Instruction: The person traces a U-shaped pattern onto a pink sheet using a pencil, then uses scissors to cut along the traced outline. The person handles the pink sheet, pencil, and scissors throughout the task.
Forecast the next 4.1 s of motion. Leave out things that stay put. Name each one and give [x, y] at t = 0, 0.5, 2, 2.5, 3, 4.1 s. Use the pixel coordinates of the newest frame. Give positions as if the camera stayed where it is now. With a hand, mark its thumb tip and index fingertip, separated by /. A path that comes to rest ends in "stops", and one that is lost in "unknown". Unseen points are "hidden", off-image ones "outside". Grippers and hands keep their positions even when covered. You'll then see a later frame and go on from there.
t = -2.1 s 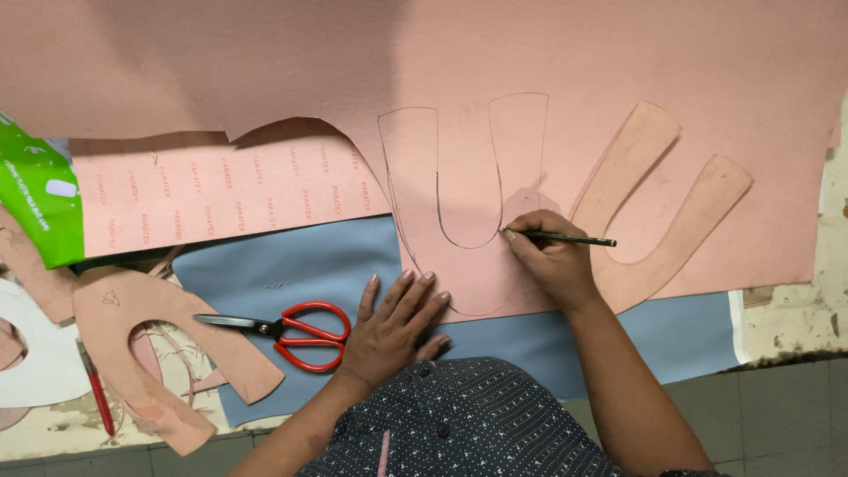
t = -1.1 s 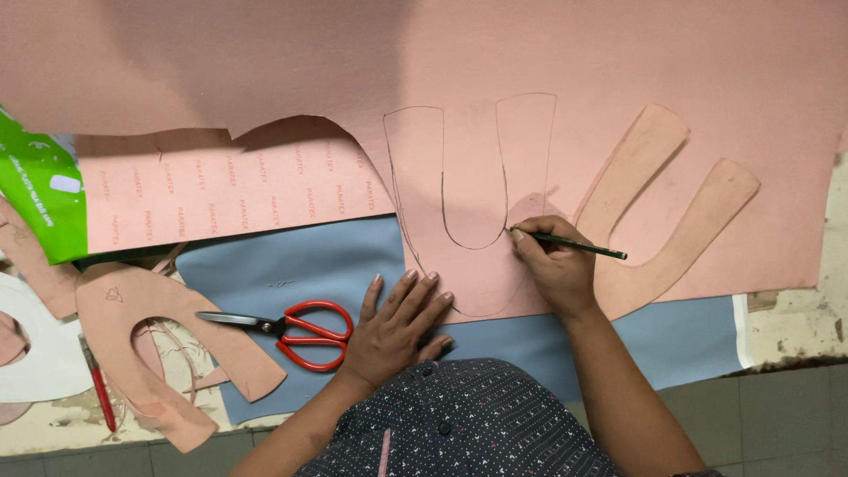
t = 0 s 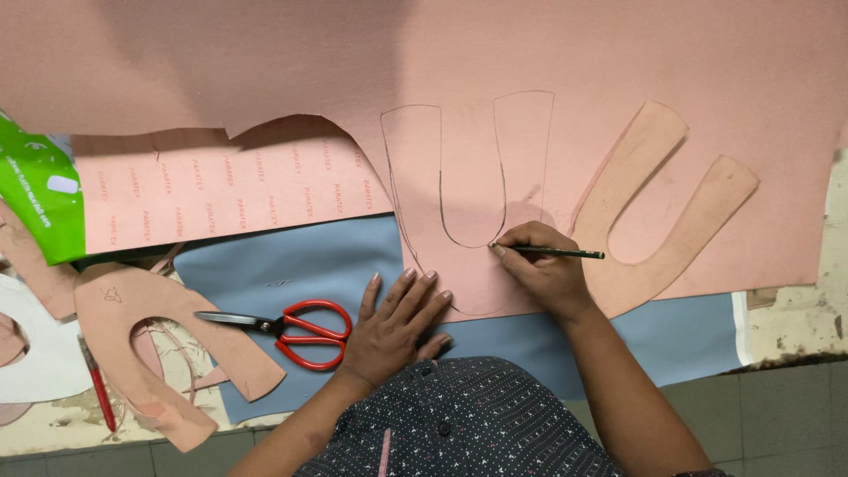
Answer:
dark green pencil: [549, 250] [549, 250] [582, 303] [586, 302] [578, 294] [603, 292]
left hand: [451, 341]/[447, 294] [452, 342]/[448, 293] outside unknown
right hand: [499, 251]/[501, 247] [500, 250]/[502, 246] [552, 279]/[575, 248] [548, 289]/[563, 250] [551, 288]/[559, 253] [556, 295]/[592, 246]

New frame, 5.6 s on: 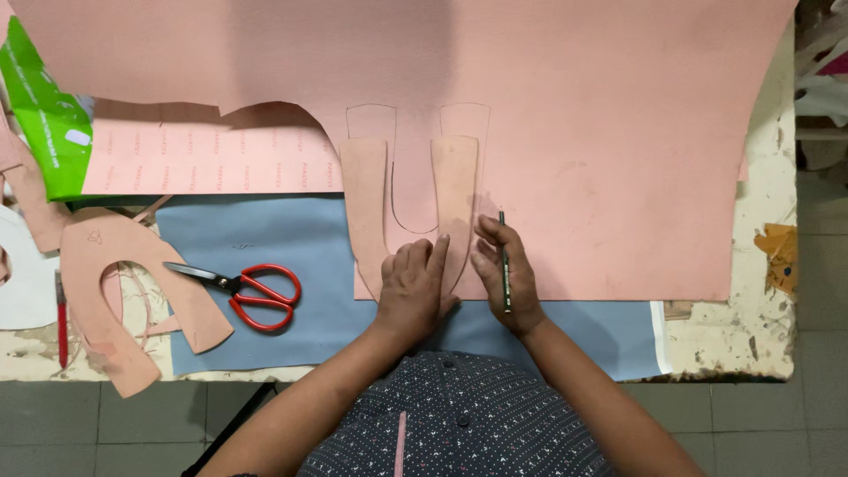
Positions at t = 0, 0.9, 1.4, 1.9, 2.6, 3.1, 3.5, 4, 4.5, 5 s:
dark green pencil: [505, 261] [533, 269] [529, 269] [529, 270] [532, 270] [533, 271] [535, 272] [521, 195] [515, 189] [511, 182]
tan U-shaped pattern template: [454, 219] [458, 191] stops
left hand: [459, 301]/[442, 232] [447, 229]/[439, 180] [449, 231]/[439, 172] [451, 232]/[440, 173] stops
right hand: [471, 249]/[480, 210] [497, 256]/[513, 219] [493, 262]/[511, 227] [492, 264]/[510, 229] [503, 257]/[518, 216] unknown

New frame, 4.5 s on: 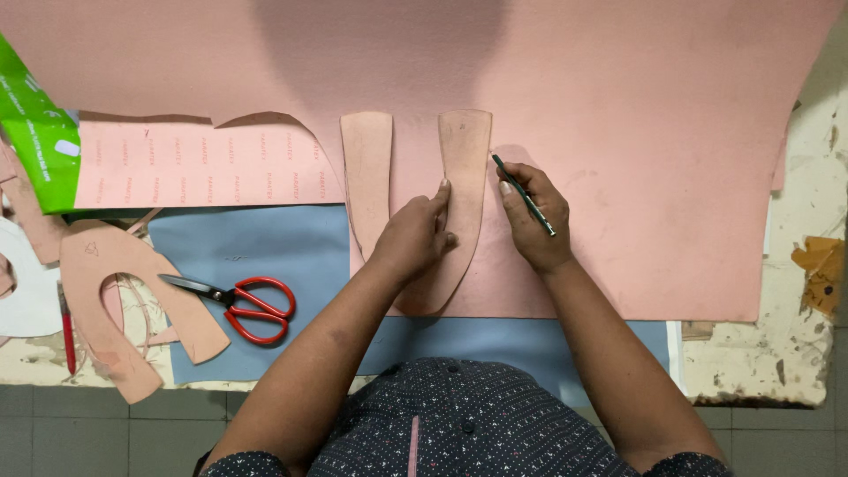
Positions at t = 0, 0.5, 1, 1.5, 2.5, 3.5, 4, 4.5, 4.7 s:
dark green pencil: [523, 195] [519, 186] [523, 223] [524, 258] [543, 268] [546, 285] [534, 282] [512, 318] [507, 322]
tan U-shaped pattern template: [466, 199] [468, 198] [467, 197] [467, 195] [375, 212] [370, 189] stops
left hand: [457, 238]/[449, 174] [457, 237]/[451, 171] [458, 237]/[451, 170] [459, 234]/[451, 167] [365, 241]/[367, 214] [369, 221]/[365, 193] stops
right hand: [498, 174]/[499, 152] [494, 169]/[498, 148] [501, 211]/[498, 200] [499, 249]/[493, 243] [503, 258]/[499, 244] [509, 270]/[511, 260] [497, 265]/[501, 261] [476, 307]/[479, 301] [471, 313]/[473, 307]

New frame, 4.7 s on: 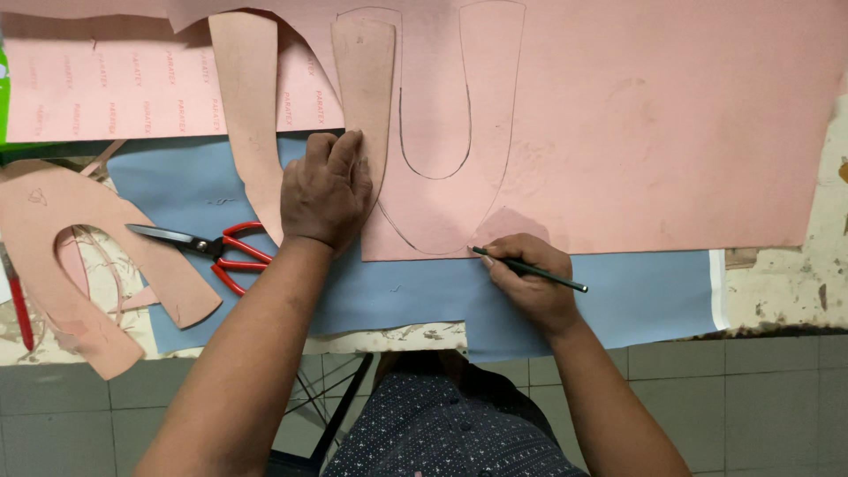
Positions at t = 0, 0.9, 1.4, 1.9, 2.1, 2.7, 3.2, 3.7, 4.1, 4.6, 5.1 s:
dark green pencil: [529, 268] [525, 269] [531, 266] [536, 263] [536, 262] [563, 217] [562, 216] [561, 220] [568, 229] [556, 226] [560, 223]
right hand: [488, 262]/[490, 255] [487, 260]/[489, 254] [492, 253]/[495, 248] [499, 249]/[501, 242] [500, 248]/[503, 241] [524, 198]/[527, 193] [523, 201]/[524, 195] [518, 206]/[522, 203] [524, 213]/[527, 207] [516, 211]/[518, 206] [518, 208]/[521, 201]

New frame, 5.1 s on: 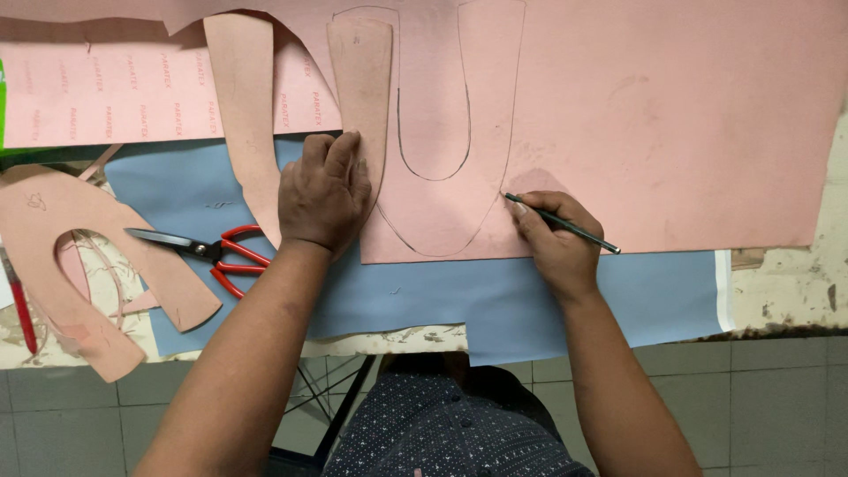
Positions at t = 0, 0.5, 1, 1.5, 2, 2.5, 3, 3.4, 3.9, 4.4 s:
dark green pencil: [562, 223] [560, 224] [560, 228] [558, 240] [553, 240] [551, 246] [547, 249] [561, 236] [557, 230] [551, 242]
right hand: [520, 208]/[523, 200] [516, 211]/[520, 207] [515, 217]/[520, 212] [515, 225]/[519, 219] [511, 228]/[513, 224] [508, 236]/[511, 230] [503, 241]/[506, 237] [521, 218]/[522, 210] [519, 212]/[521, 206] [508, 233]/[510, 229]

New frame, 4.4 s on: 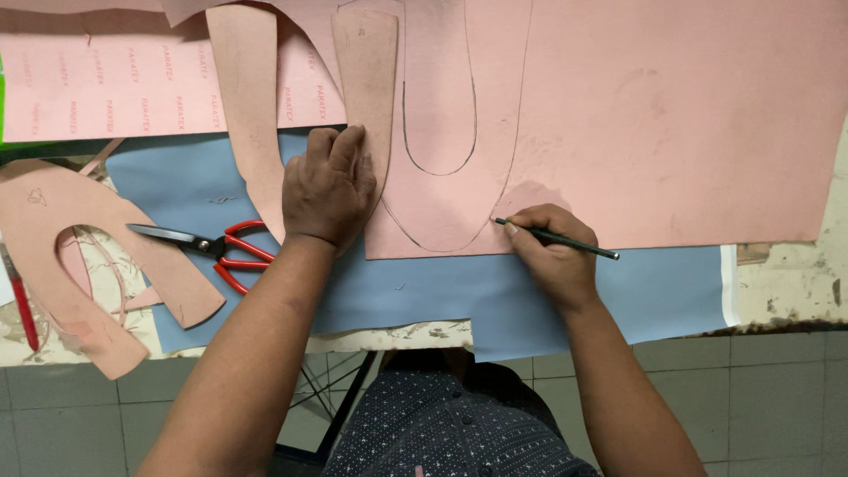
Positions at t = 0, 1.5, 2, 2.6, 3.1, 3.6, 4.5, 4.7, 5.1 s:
dark green pencil: [555, 237] [581, 173] [581, 177] [576, 185] [584, 180] [595, 164] [550, 215] [546, 207] [505, 200]
tan U-shaped pattern template: [370, 117] [370, 118] [369, 118] [369, 120] [370, 121] [375, 122] [329, 211] [302, 189] [264, 158]
left hand: [368, 161]/[360, 130] [368, 163]/[360, 130] [367, 165]/[359, 129] [367, 164]/[359, 131] [368, 162]/[360, 129] [391, 168]/[362, 118] [340, 241]/[309, 207] [318, 223]/[291, 192] [278, 200]/[246, 156]
right hand: [512, 229]/[514, 224] [537, 158]/[541, 156] [533, 165]/[537, 164] [530, 180]/[535, 180] [534, 171]/[541, 167] [580, 120]/[550, 146] [522, 211]/[511, 199] [526, 200]/[514, 196] [495, 164]/[477, 188]

